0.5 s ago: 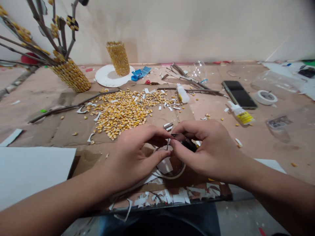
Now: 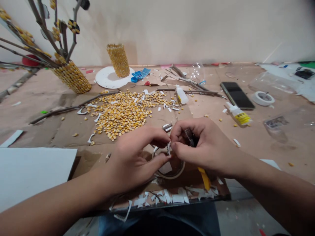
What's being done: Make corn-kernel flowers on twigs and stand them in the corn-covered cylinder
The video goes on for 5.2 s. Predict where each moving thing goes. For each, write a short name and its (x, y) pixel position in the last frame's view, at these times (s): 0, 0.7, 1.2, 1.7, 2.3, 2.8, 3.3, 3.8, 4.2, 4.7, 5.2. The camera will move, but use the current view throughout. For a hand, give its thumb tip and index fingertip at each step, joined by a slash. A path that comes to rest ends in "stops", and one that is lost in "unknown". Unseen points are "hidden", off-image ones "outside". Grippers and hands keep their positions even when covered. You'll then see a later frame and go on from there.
small white foam disc: (169, 149) (168, 148) (165, 143) (151, 129) (155, 131) (164, 133) (164, 133) (162, 135) stops
yellow and black utility knife: (198, 161) (199, 162) (201, 163) (189, 149) (197, 152) (199, 161) (199, 164) (197, 168) (202, 171) (202, 172) (206, 173)
left hand: (170, 154)/(172, 148) (168, 151)/(175, 148) (173, 157)/(166, 139) (164, 128)/(164, 126) (171, 132)/(165, 127) (169, 146)/(163, 124) (169, 143)/(166, 127) (164, 143)/(166, 129) (165, 142)/(167, 128) (166, 143)/(166, 129) (164, 142)/(165, 128)
right hand: (173, 150)/(175, 151) (170, 152)/(173, 149) (175, 147)/(180, 146) (183, 157)/(175, 153) (172, 128)/(176, 132) (167, 135)/(174, 137) (165, 142)/(176, 146) (171, 135)/(176, 150) stops

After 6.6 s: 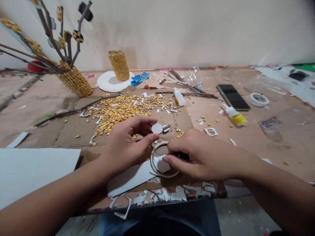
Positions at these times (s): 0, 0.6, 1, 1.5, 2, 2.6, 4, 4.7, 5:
small white foam disc: (157, 128) (154, 125) (149, 122) (144, 116) (149, 123) (157, 128) (155, 129) (155, 132) (156, 133)
yellow and black utility knife: (183, 156) (200, 134) (201, 135) stops
thin roll of white tape: (165, 159) (165, 159) (165, 161) (176, 153) (180, 135) (180, 140) (173, 138) (171, 133) (173, 131)
left hand: (159, 135)/(157, 124) (158, 132)/(156, 120) (153, 128)/(153, 118) (149, 121)/(146, 112) (159, 132)/(151, 116) (160, 136)/(158, 123) (159, 134)/(160, 124) (157, 138)/(164, 128) (157, 139)/(165, 130)
right hand: (168, 159)/(183, 165) (182, 128)/(189, 131) (179, 159)/(176, 153) (186, 166)/(192, 163) (181, 148)/(194, 145) (179, 151)/(191, 146) (179, 142)/(186, 140) (169, 147)/(173, 145) (169, 143)/(173, 142)

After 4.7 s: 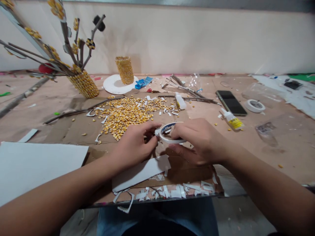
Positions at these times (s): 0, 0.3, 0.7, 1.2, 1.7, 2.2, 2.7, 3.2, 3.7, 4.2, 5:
small white foam disc: (157, 132) (158, 133) (159, 132) (159, 137) (150, 123) (139, 107) (154, 126) (163, 130) (160, 133) (159, 135) (160, 131)
yellow and black utility knife: (200, 136) (200, 136) (200, 136) (200, 136) (200, 136) (200, 136) (200, 136) (200, 136) (200, 136) (202, 131) (201, 161)
thin roll of white tape: (174, 132) (175, 131) (177, 128) (177, 129) (177, 129) (175, 139) (163, 155) stops
left hand: (159, 137)/(166, 129) (159, 138)/(168, 130) (162, 137)/(167, 129) (161, 138)/(167, 136) (165, 136)/(162, 135) (144, 106)/(141, 104) (159, 125)/(158, 118) (166, 139)/(164, 122) (167, 141)/(163, 129) (170, 145)/(159, 134) (166, 138)/(164, 126)
right hand: (171, 145)/(174, 143) (171, 142)/(174, 141) (171, 140)/(174, 140) (166, 142)/(173, 140) (165, 139)/(174, 144) (165, 164)/(173, 167) (163, 139)/(165, 139) (164, 129)/(170, 134) (191, 124)/(196, 125) (185, 118)/(195, 124) (171, 136)/(170, 145)

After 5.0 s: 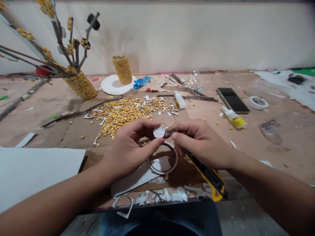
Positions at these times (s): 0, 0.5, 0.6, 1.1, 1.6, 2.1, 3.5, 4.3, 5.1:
small white foam disc: (159, 132) (160, 134) (160, 134) (160, 135) (161, 135) (161, 138) (161, 137) (166, 137) (165, 142)
yellow and black utility knife: (202, 167) (203, 167) (203, 167) (204, 168) (208, 169) (207, 167) (211, 169) (206, 162) (207, 163)
left hand: (165, 140)/(162, 128) (164, 143)/(162, 129) (164, 143)/(162, 129) (165, 144)/(162, 131) (167, 144)/(163, 132) (166, 146)/(164, 135) (165, 146)/(165, 136) (168, 145)/(164, 137) (166, 150)/(171, 136)
right hand: (170, 137)/(170, 148) (172, 139)/(170, 150) (171, 139)/(169, 150) (171, 140)/(170, 152) (171, 141)/(173, 155) (171, 142)/(182, 159) (173, 143)/(181, 159) (170, 147)/(173, 147) (168, 148)/(166, 150)

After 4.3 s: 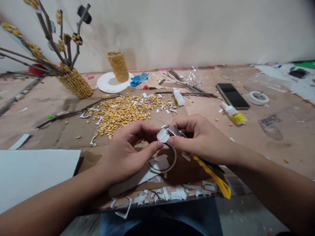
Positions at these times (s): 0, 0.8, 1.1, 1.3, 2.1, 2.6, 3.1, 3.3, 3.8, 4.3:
small white foam disc: (163, 136) (163, 141) (158, 132) (159, 135) (161, 139) (161, 139) (160, 138) (162, 139) stops
yellow and black utility knife: (204, 164) (206, 164) (204, 162) (202, 165) (206, 168) (206, 167) (208, 167) (209, 169) (211, 170) (208, 168)
left hand: (165, 145)/(162, 136) (163, 149)/(169, 134) (161, 141)/(163, 127) (161, 143)/(162, 129) (161, 146)/(166, 134) (160, 146)/(166, 136) (160, 144)/(165, 134) (161, 146)/(167, 137) (162, 147)/(170, 137) (161, 146)/(169, 138)
right hand: (168, 146)/(170, 147) (166, 147)/(164, 149) (161, 135)/(173, 150) (164, 133)/(174, 151) (162, 141)/(172, 154) (159, 138)/(171, 154) (164, 136)/(175, 153) (164, 138)/(171, 154) (165, 136)/(171, 154) (160, 138)/(171, 154)

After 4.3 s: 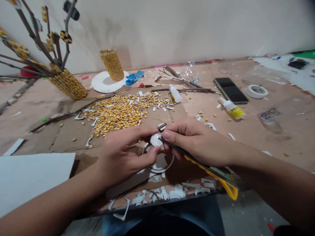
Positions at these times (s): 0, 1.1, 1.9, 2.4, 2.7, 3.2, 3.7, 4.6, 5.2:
yellow and black utility knife: (205, 167) (207, 166) (210, 167) (215, 167) (215, 167) (216, 169) (217, 169) (203, 159) (209, 154)
left hand: (156, 146)/(164, 137) (154, 143)/(162, 131) (156, 146)/(166, 134) (155, 144)/(164, 132) (155, 145)/(166, 134) (156, 146)/(166, 134) (156, 148)/(167, 136) (159, 148)/(164, 135) (161, 144)/(159, 131)
right hand: (155, 138)/(167, 153) (159, 132)/(169, 149) (160, 133)/(167, 152) (160, 134)/(170, 152) (162, 133)/(170, 152) (161, 137)/(169, 153) (160, 136)/(169, 152) (163, 140)/(165, 143) (172, 142)/(176, 142)

